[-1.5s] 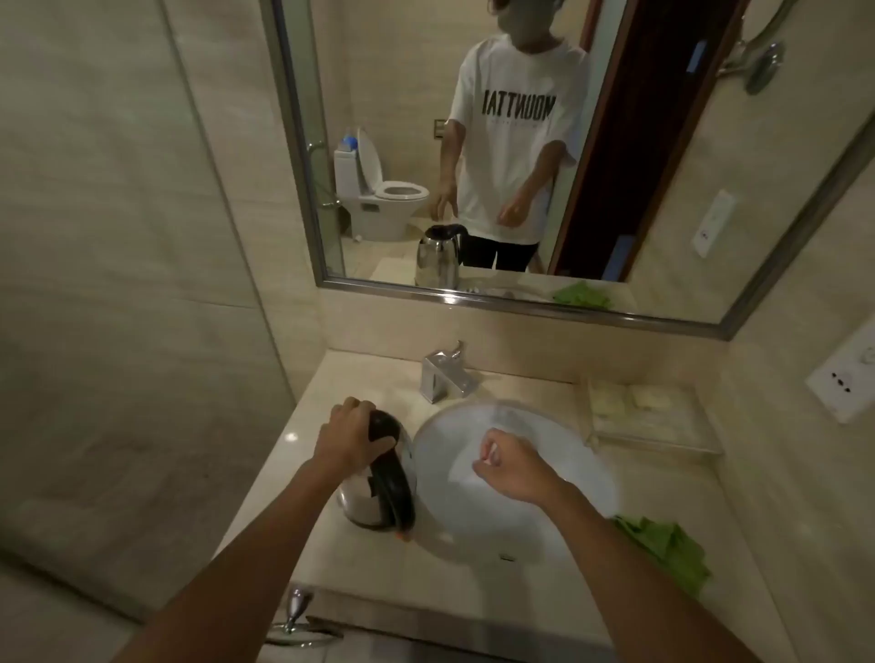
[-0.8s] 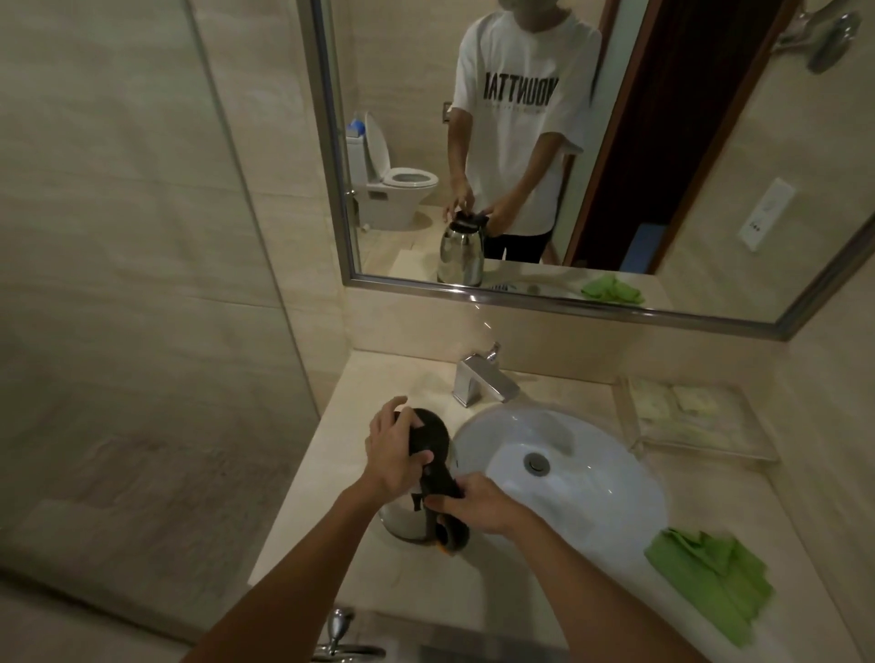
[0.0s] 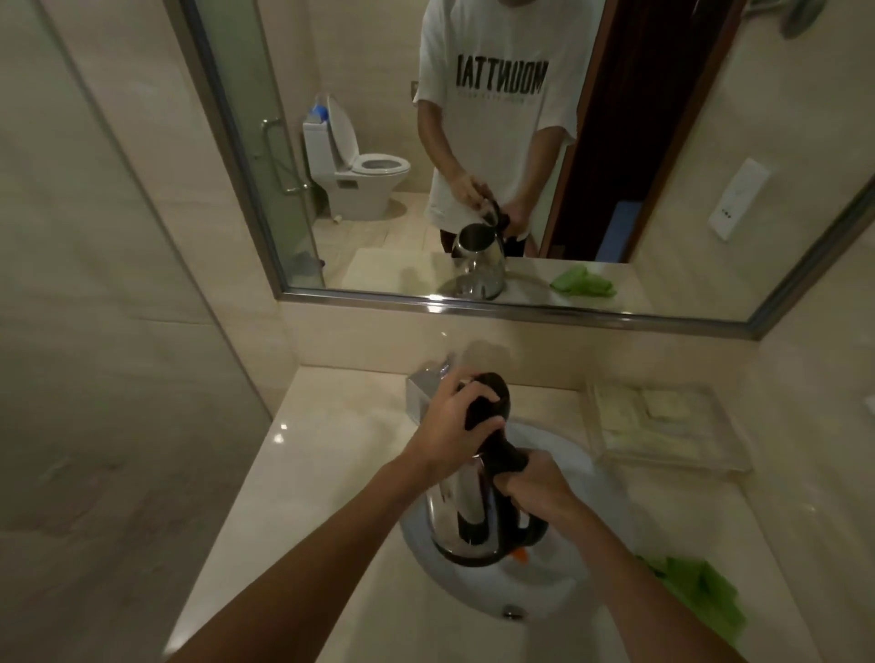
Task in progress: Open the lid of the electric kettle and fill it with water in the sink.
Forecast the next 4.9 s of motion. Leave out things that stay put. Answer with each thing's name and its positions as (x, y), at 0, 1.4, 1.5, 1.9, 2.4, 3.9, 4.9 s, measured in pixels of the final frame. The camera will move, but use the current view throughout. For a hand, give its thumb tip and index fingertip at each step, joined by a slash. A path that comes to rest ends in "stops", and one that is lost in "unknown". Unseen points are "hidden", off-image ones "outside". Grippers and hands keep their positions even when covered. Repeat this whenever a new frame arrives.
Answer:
steel electric kettle with black lid and handle: (473, 492) (475, 464) (474, 465) (478, 469) (472, 472) stops
left hand: (499, 419)/(495, 394) (450, 369)/(452, 358) (451, 374)/(455, 358) (443, 369)/(448, 365) (450, 442)/(458, 440) stops
right hand: (499, 484)/(496, 473) (505, 462)/(501, 452) (503, 462)/(501, 451) (509, 465)/(505, 454) (500, 469)/(496, 460) stops

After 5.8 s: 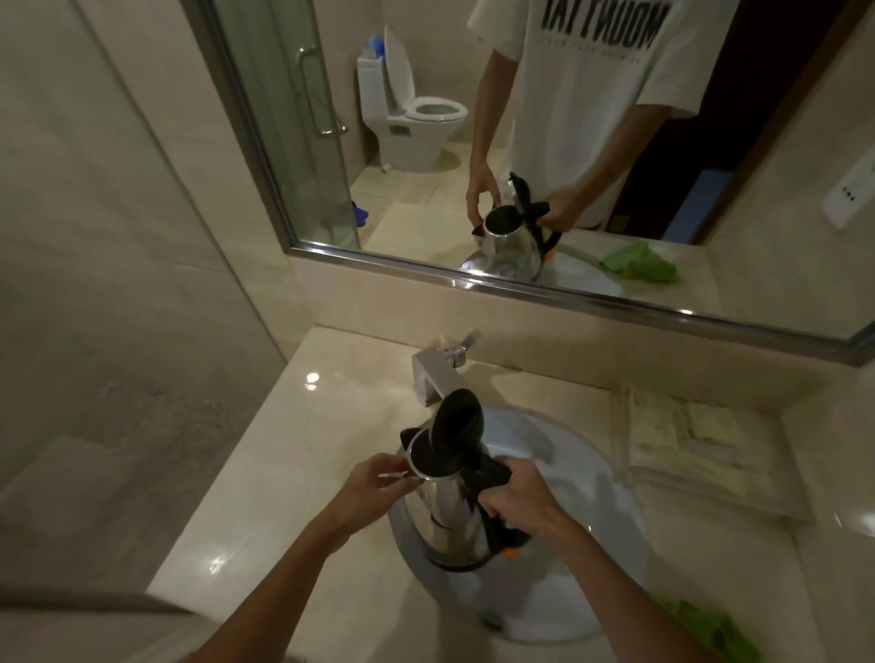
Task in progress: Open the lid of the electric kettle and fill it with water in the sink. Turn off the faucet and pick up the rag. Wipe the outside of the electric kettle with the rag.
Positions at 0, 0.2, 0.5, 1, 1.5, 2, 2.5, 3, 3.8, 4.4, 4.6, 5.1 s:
steel electric kettle with black lid and handle: (454, 499) (427, 490) (361, 480) (325, 475) stops
green rag: (711, 632) (711, 632) (711, 632) (711, 632) (711, 632) (711, 632) (711, 632) (711, 632) (678, 658) (675, 647) (642, 559) (475, 520)
left hand: (418, 475)/(414, 460) (387, 470)/(384, 451) (320, 474)/(315, 444) (269, 480)/(274, 447) (280, 396)/(288, 393) (444, 347)/(450, 348) (453, 343)/(459, 337) (477, 421)/(484, 430) (652, 653)/(655, 603) (678, 591)/(679, 605) (653, 549)/(659, 565) (423, 463)/(415, 440)
right hand: (484, 507)/(479, 479) (460, 498)/(455, 472) (382, 502)/(380, 473) (311, 419)/(344, 457) (379, 401)/(396, 424) (470, 359)/(476, 347) (466, 352)/(458, 342) (496, 438)/(490, 443) outside/(682, 636) (696, 629)/(688, 560) (657, 567)/(651, 540) (477, 493)/(501, 517)

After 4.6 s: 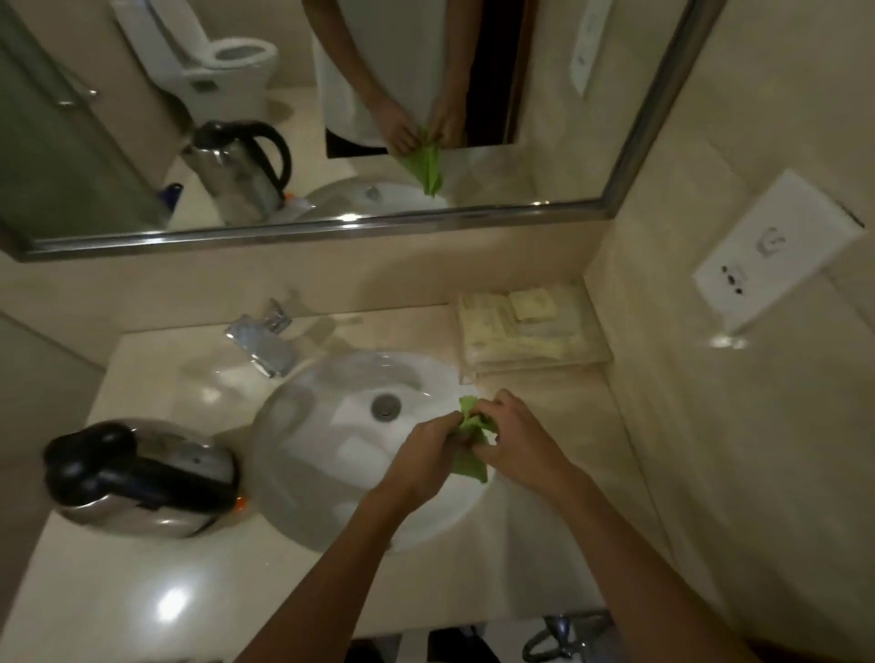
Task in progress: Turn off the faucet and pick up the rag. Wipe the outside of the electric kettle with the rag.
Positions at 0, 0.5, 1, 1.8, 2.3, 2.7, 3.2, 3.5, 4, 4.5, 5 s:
steel electric kettle with black lid and handle: (144, 477) (144, 477) (137, 486) (145, 512) (147, 506) (144, 499) (141, 496) (141, 496) (141, 494) (136, 495) (130, 496)
green rag: (470, 442) (266, 482) (198, 522) (179, 513) (181, 483) (149, 478) (127, 493) (150, 512) (143, 511) (140, 500) (131, 474)
left hand: (464, 430)/(472, 442) (221, 436)/(209, 416) (143, 521)/(114, 435) (64, 519)/(83, 467) (58, 501)/(81, 465) (52, 500)/(73, 466) (53, 504)/(65, 471) (52, 504)/(65, 470) (53, 504)/(62, 470) (47, 504)/(60, 469) (83, 503)/(62, 470)
right hand: (472, 443)/(467, 424) (272, 445)/(297, 458) (221, 477)/(227, 472) (186, 458)/(188, 454) (174, 442)/(183, 452) (144, 469)/(150, 445) (116, 508)/(153, 465) (143, 525)/(172, 490) (130, 553)/(151, 517) (143, 514)/(165, 486) (108, 488)/(138, 455)

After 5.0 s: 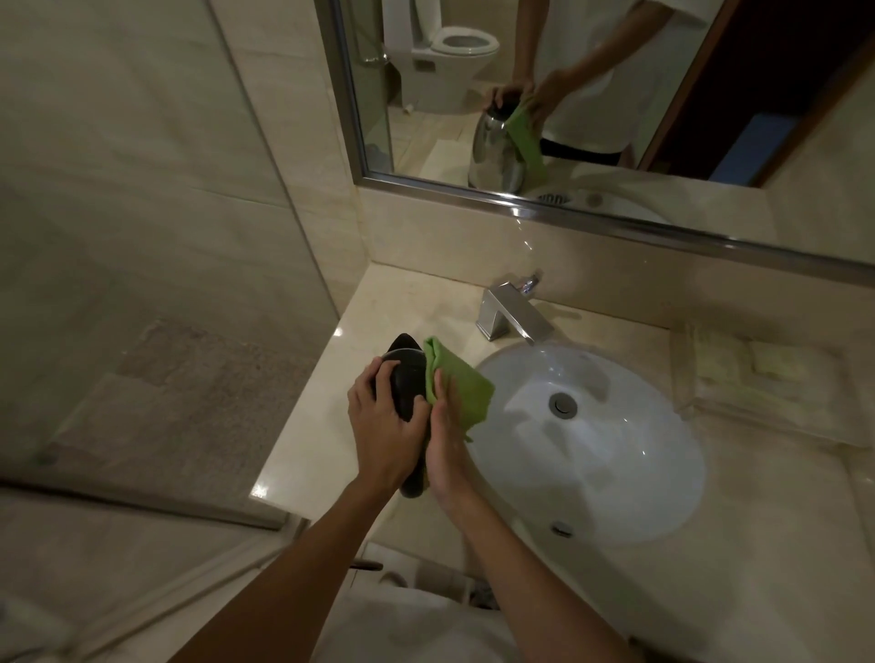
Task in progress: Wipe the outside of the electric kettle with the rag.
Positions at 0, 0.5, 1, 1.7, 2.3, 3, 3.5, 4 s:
steel electric kettle with black lid and handle: (407, 401) (410, 405) (416, 405) (424, 419) (417, 408) (428, 428) (435, 437) (429, 462)
green rag: (458, 385) (436, 453) (442, 456) (459, 447) (427, 461) (475, 417) (483, 438) (468, 429)
left hand: (422, 395)/(397, 361) (433, 408)/(402, 361) (435, 387)/(399, 364) (432, 404)/(424, 370) (418, 380)/(421, 361) (440, 424)/(436, 392) (419, 397)/(411, 382) (402, 381)/(420, 392)
right hand: (440, 390)/(440, 371) (453, 406)/(437, 401) (462, 404)/(431, 408) (472, 394)/(456, 397) (454, 405)/(425, 423) (487, 386)/(461, 385) (503, 414)/(475, 415) (484, 413)/(451, 410)

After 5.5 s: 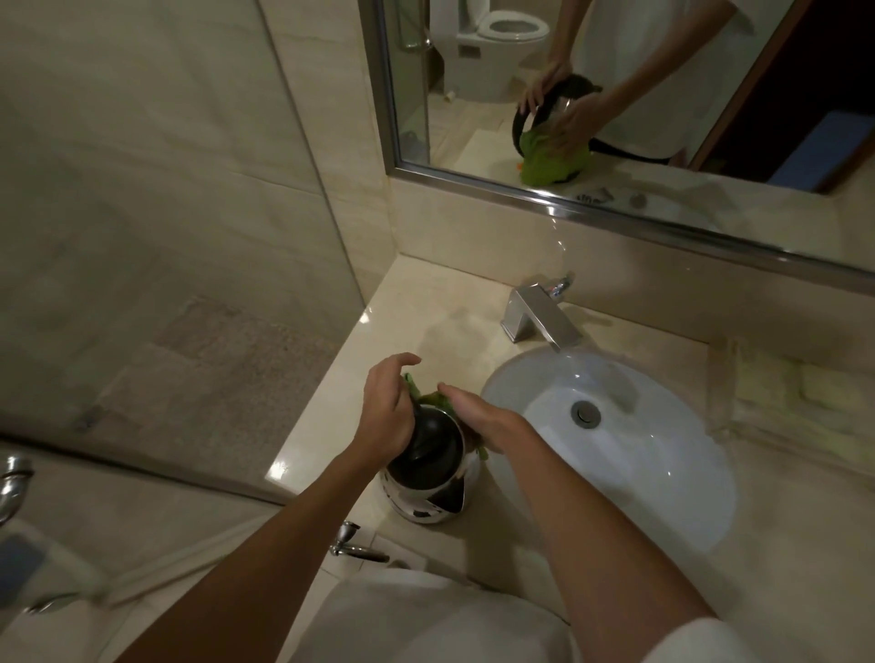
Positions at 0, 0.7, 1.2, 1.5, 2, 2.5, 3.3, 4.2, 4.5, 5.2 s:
steel electric kettle with black lid and handle: (429, 463) (431, 461) (423, 459) (418, 462) (434, 453) (437, 462) (440, 465) (426, 453) (442, 426) (440, 410)
green rag: (437, 403) (442, 412) (417, 422) (408, 422) (417, 426) (368, 386) (369, 394) (449, 450) (434, 379) (436, 366)
left hand: (398, 381)/(418, 361) (404, 378)/(409, 383) (367, 404)/(377, 400) (363, 452)/(389, 428) (392, 461)/(391, 426) (416, 477)/(402, 430) (413, 476)/(401, 428) (394, 469)/(406, 396) (413, 435)/(375, 419) (411, 423)/(370, 415)
right hand: (439, 381)/(426, 413) (439, 400)/(419, 398) (399, 469)/(393, 425) (383, 480)/(380, 435) (419, 434)/(412, 403) (363, 393)/(361, 405) (372, 397)/(358, 402) (448, 472)/(445, 432) (457, 416)/(449, 383) (453, 386)/(446, 382)

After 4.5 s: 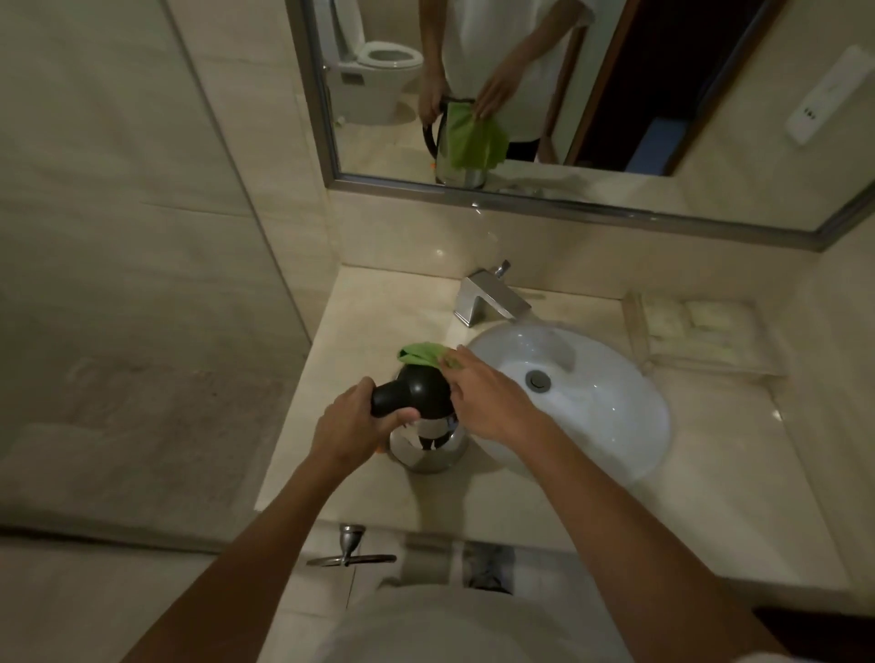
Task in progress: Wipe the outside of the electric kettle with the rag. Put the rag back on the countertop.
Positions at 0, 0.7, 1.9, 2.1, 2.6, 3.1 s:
steel electric kettle with black lid and handle: (424, 414) (418, 400) (370, 402) stops
green rag: (427, 357) (424, 347) (739, 417) (784, 432) (828, 427) (764, 515)
left hand: (418, 411)/(377, 408) (414, 401)/(371, 406) (737, 384)/(735, 390) (805, 400)/(791, 402) (815, 424)/(809, 420) (729, 489)/(722, 483)
right hand: (456, 383)/(440, 358) (444, 360)/(435, 360) (782, 436)/(769, 432) (804, 454)/(792, 410) (862, 451)/(836, 431) (807, 495)/(776, 476)

